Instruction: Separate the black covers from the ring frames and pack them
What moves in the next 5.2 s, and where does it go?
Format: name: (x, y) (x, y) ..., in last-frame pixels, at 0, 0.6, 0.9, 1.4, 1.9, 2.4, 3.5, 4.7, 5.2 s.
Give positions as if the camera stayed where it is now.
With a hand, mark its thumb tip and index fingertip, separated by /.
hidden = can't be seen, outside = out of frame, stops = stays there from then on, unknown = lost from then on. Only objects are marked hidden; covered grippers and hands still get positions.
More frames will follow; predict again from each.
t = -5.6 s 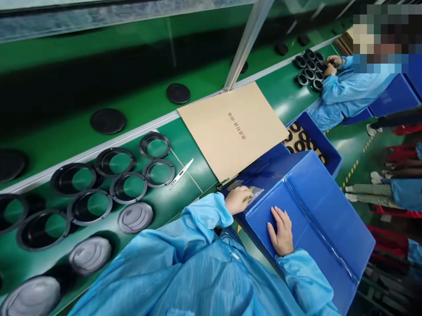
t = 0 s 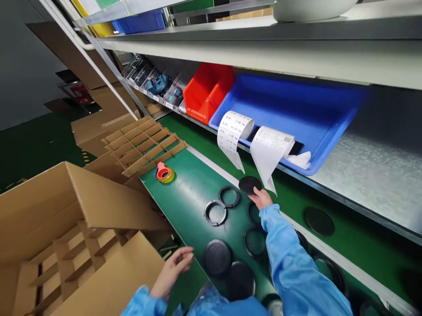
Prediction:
black round louvered cover: (250, 184) (219, 284) outside (208, 311) (196, 285) (184, 264) (212, 212) (211, 217) (211, 217)
black round louvered cover: (319, 221) (319, 221) (319, 221) (319, 221) (319, 221) (319, 221) (319, 221) hidden (197, 232)
left hand: (192, 255)/(194, 251) (201, 285)/(219, 246) (190, 310)/(214, 261) (187, 310)/(206, 265) (177, 277)/(200, 248) (169, 255)/(189, 235) (190, 228)/(197, 228) (188, 231)/(190, 227) (177, 227)/(193, 223)
right hand: (251, 192)/(249, 193) (245, 282)/(239, 280) outside/(227, 297) (220, 307)/(211, 287) (212, 279)/(200, 267) (199, 258)/(190, 249) (209, 224)/(216, 200) unknown

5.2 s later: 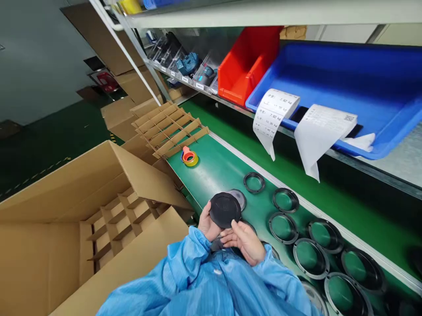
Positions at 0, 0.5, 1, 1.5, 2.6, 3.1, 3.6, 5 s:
black round louvered cover: (225, 210) (223, 226) (223, 225) (228, 221) (256, 183) stops
black round louvered cover: outside outside outside outside outside (388, 229) (226, 221) (226, 251)
left hand: (212, 201)/(226, 200) (206, 222)/(219, 207) (205, 218)/(220, 208) (218, 213)/(228, 213) (223, 212)/(225, 208) (231, 220)/(234, 216) (221, 226)/(233, 214) (218, 237)/(235, 246)
right hand: (235, 219)/(230, 224) (227, 225)/(220, 222) (234, 230)/(222, 219) (225, 234)/(230, 200) (346, 186)/(340, 186) (395, 223)/(390, 225) (225, 251)/(216, 254) (229, 285)/(226, 254)

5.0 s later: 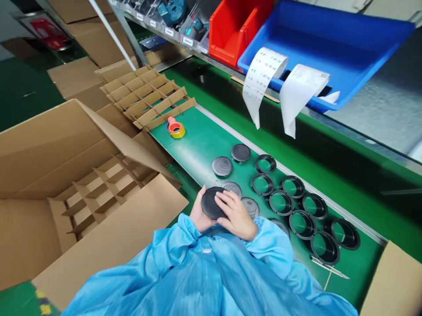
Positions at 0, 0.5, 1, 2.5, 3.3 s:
black round louvered cover: (214, 203) (252, 181) (248, 182) hidden hidden
black round cover in ring frame: (231, 190) (231, 190) (231, 190) (110, 206) (109, 170)
black round cover in ring frame: (249, 208) (249, 208) (249, 208) (170, 203) (124, 161)
left hand: (207, 189)/(223, 194) (213, 184)/(223, 190) (205, 190)/(210, 192) (121, 206)/(90, 201) (119, 175)/(108, 163)
right hand: (218, 217)/(215, 199) (238, 190)/(255, 172) (246, 179)/(254, 169) (176, 206)/(163, 184) (126, 168)/(124, 154)

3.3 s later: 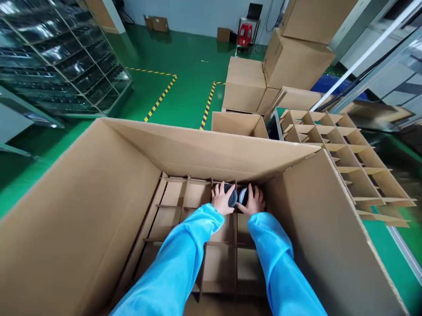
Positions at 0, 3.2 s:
black round cover in ring frame: (229, 195) outside
left hand: (231, 210)/(234, 186) outside
right hand: (239, 203)/(250, 186) outside

